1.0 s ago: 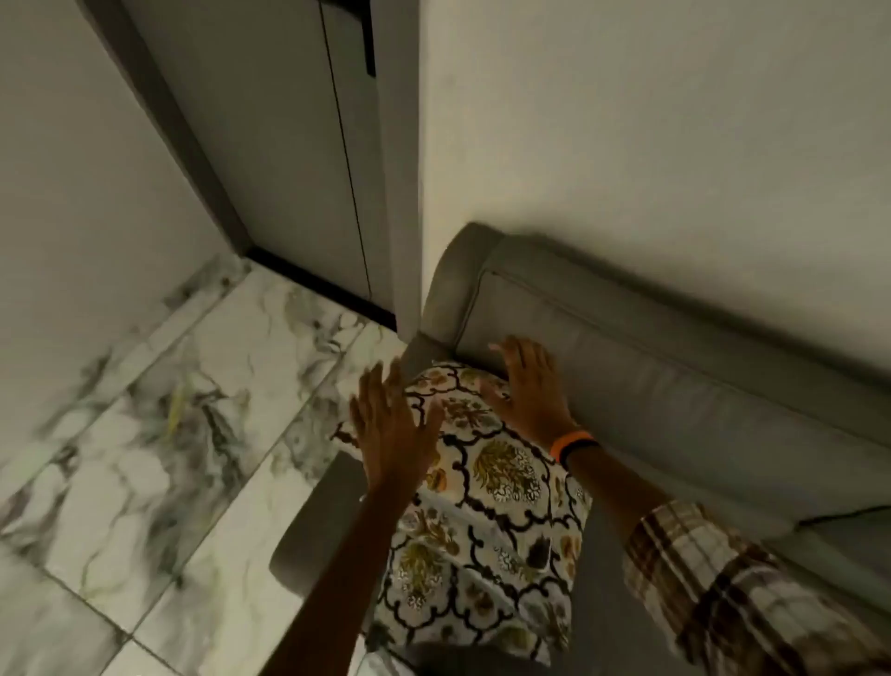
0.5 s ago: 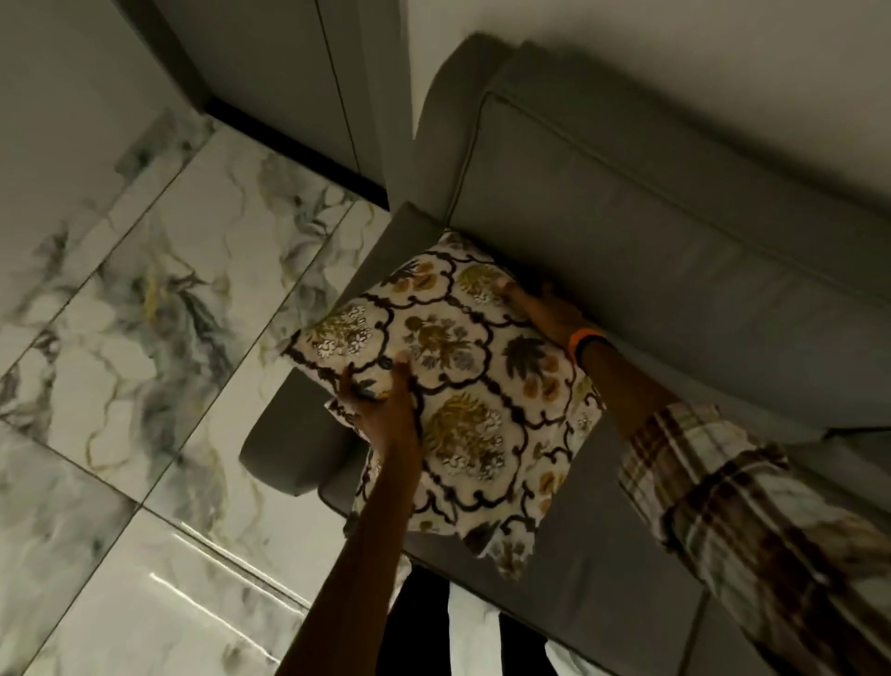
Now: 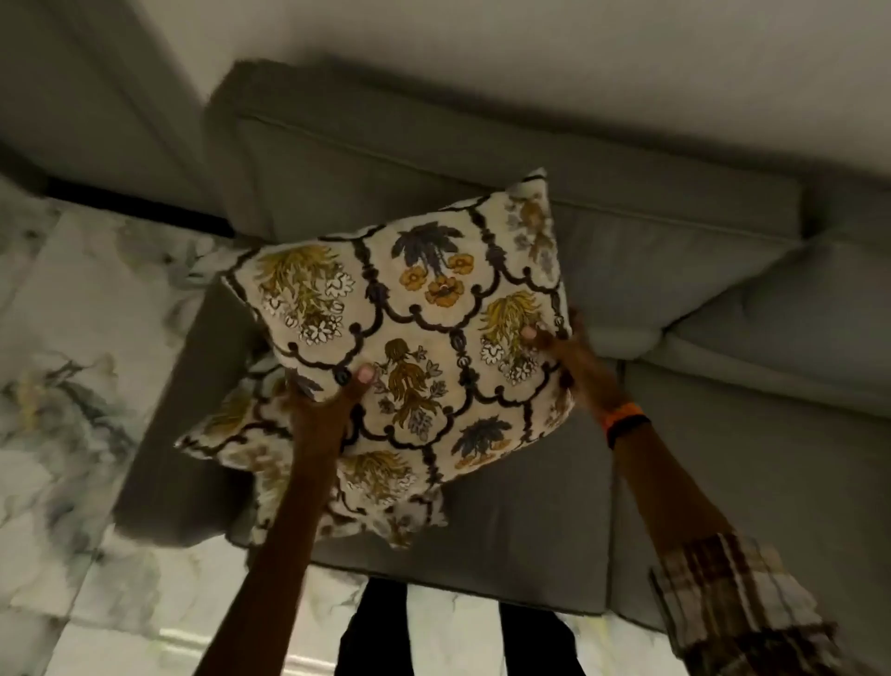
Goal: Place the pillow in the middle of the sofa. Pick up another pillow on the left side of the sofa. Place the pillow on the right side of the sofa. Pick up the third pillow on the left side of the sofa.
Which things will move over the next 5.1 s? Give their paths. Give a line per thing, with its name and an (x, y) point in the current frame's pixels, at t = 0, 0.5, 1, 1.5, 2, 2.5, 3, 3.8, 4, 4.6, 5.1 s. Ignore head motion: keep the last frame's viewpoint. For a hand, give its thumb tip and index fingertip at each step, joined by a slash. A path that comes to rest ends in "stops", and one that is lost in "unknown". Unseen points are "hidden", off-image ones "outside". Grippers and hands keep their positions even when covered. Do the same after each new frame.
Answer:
floral patterned pillow: (414, 342) (639, 368) (622, 377) (513, 358) stops
floral patterned pillow: (271, 453) (271, 453) (271, 453) (271, 453) (333, 412) (420, 356) (842, 315) outside (853, 439) (860, 455) (860, 455)
left hand: (377, 368)/(317, 341) (635, 381)/(602, 328) (636, 396)/(579, 350) (397, 404)/(353, 403) (282, 414)/(232, 462) (355, 369)/(293, 393) outside/(793, 298) outside outside (820, 496)/(792, 445) (502, 475)/(483, 437)
right hand: (519, 335)/(539, 304) (713, 419)/(726, 378) (694, 425)/(739, 410) (476, 390)/(482, 373) (346, 323)/(373, 313) (499, 290)/(509, 282) outside outside outside (849, 489)/(856, 489) (548, 471)/(567, 454)

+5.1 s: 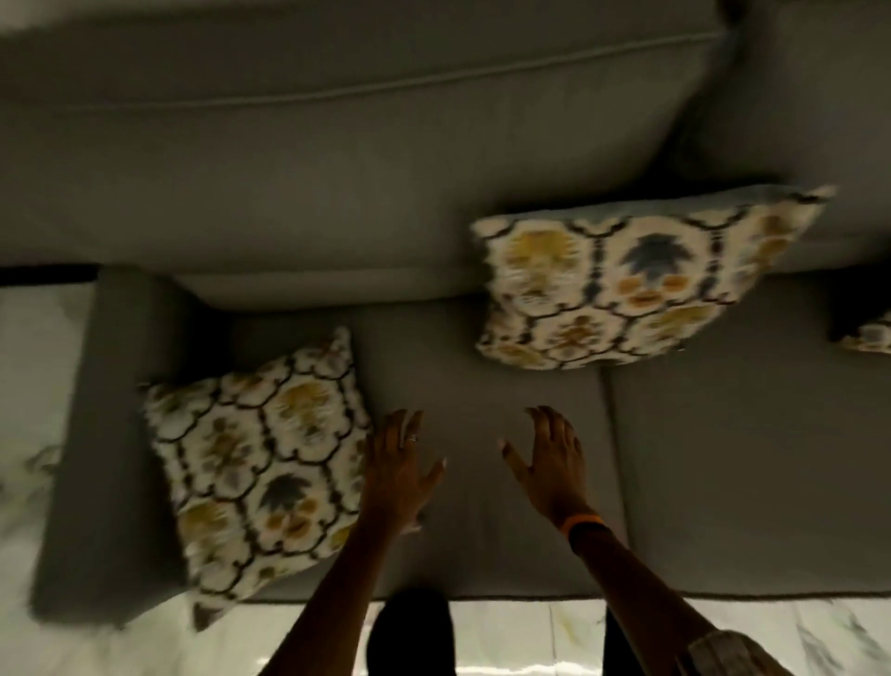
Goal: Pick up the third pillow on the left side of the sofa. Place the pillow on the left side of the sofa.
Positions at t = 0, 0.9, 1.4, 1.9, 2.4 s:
floral patterned pillow: (262, 467) (274, 319) (239, 331) (247, 330) (247, 330)
left hand: (444, 460)/(417, 420) (185, 329)/(124, 317) (213, 358)/(176, 363) (535, 355)/(487, 310) (613, 323)/(559, 278)
right hand: (500, 442)/(528, 414) (277, 357)/(325, 312) (307, 370)/(355, 318) (630, 363)/(724, 343) (689, 330)/(717, 286)

